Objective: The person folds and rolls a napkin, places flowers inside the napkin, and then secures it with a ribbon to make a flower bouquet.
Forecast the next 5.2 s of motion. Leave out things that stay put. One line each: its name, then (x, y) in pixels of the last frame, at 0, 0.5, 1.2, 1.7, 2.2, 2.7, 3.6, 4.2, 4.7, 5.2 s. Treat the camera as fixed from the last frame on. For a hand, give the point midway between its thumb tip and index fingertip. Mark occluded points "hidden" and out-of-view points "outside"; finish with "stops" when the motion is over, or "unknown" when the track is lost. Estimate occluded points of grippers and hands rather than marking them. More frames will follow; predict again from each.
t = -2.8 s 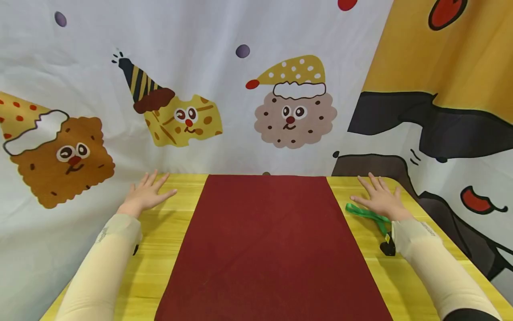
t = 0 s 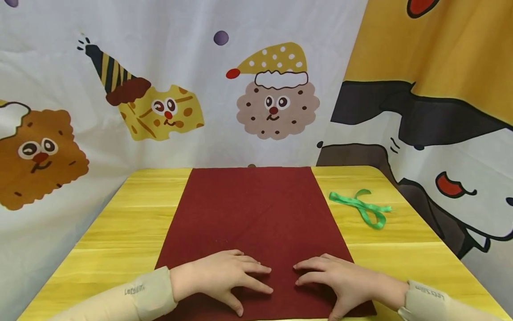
dark red cloth napkin: (256, 232) (256, 232) (261, 233) (260, 233) (258, 230) (255, 230) (254, 226) (251, 227) (249, 226) (248, 224)
left hand: (259, 307) (255, 310) (259, 310) (262, 314) (266, 314) (265, 313) (258, 300) (249, 283) (245, 278) (244, 272)
right hand: (313, 307) (335, 314) (338, 300) (342, 281) (344, 260) (341, 242) (330, 211) (324, 200) (314, 189) (301, 179)

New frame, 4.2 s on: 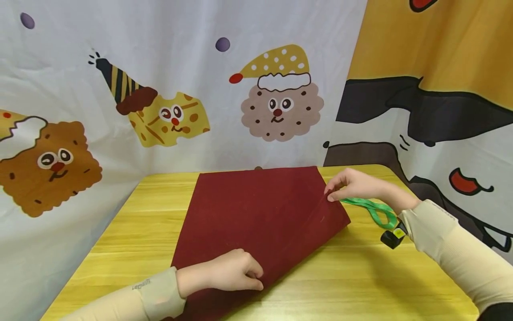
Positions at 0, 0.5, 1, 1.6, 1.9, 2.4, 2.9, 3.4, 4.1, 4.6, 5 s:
dark red cloth napkin: (255, 228) (253, 227) (252, 226) (251, 225) (251, 224) (250, 223) (248, 223) (244, 220) (239, 219) (236, 219) (232, 219)
left hand: (255, 285) (251, 280) (250, 274) (242, 265) (239, 261) (234, 254) (228, 249) (220, 243) (211, 236) (205, 233) (201, 230)
right hand: (329, 201) (319, 190) (306, 179) (293, 172) (288, 168) (279, 160) (268, 156) (258, 151) (246, 146) (240, 143) (236, 142)

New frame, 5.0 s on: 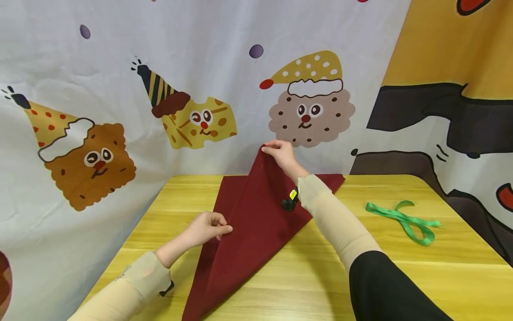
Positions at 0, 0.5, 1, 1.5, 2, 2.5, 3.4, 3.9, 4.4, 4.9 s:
dark red cloth napkin: (257, 223) (254, 221) (251, 220) (247, 221) (246, 220) (245, 218) (237, 218) (235, 217) (234, 215) (233, 212)
left hand: (229, 232) (225, 230) (224, 231) (221, 228) (219, 228) (217, 228) (212, 232) stops
right hand: (264, 146) (260, 147) (256, 147) (252, 145) (250, 147) (247, 148) (240, 155) (238, 155) (238, 160) (236, 162)

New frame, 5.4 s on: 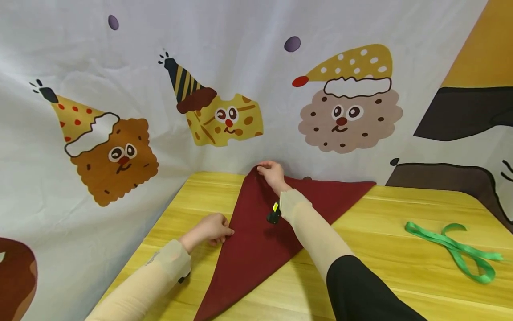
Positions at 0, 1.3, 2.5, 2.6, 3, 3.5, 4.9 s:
dark red cloth napkin: (265, 230) (264, 231) (284, 246) (284, 246) (284, 246) (284, 246) (276, 243)
left hand: (230, 235) (231, 238) (222, 264) (222, 270) (218, 293) (212, 296) (212, 290)
right hand: (259, 166) (250, 182) (246, 228) (244, 244) (233, 297) (231, 313) (233, 301)

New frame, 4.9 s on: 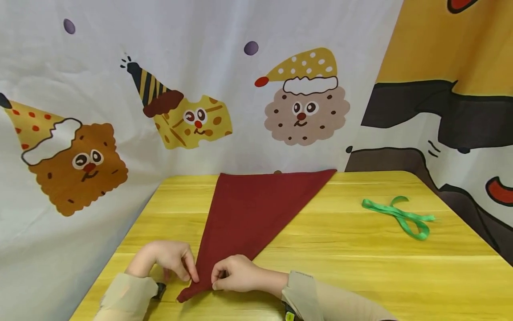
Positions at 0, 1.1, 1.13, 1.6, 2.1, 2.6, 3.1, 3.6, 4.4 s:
left hand: (193, 282) (193, 282) (192, 281) (197, 271) (203, 271) (206, 276) (204, 278) (206, 280) (207, 281)
right hand: (214, 290) (216, 287) (216, 287) (218, 282) (218, 256) (221, 269) (223, 278) (225, 278) (228, 278)

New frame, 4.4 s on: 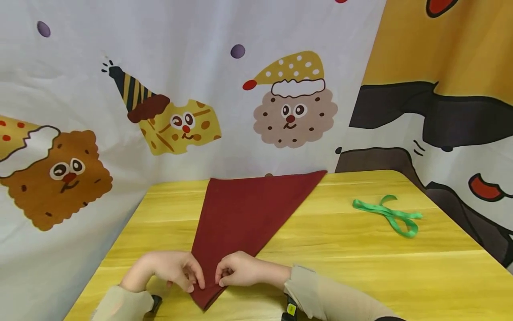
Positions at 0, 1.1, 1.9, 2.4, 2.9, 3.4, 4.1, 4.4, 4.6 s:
left hand: (198, 291) (196, 292) (200, 282) (209, 271) (219, 262) (222, 257) (225, 257) (228, 258) (229, 260)
right hand: (220, 287) (221, 285) (221, 286) (223, 284) (223, 273) (228, 273) (234, 259) (234, 263) (233, 270)

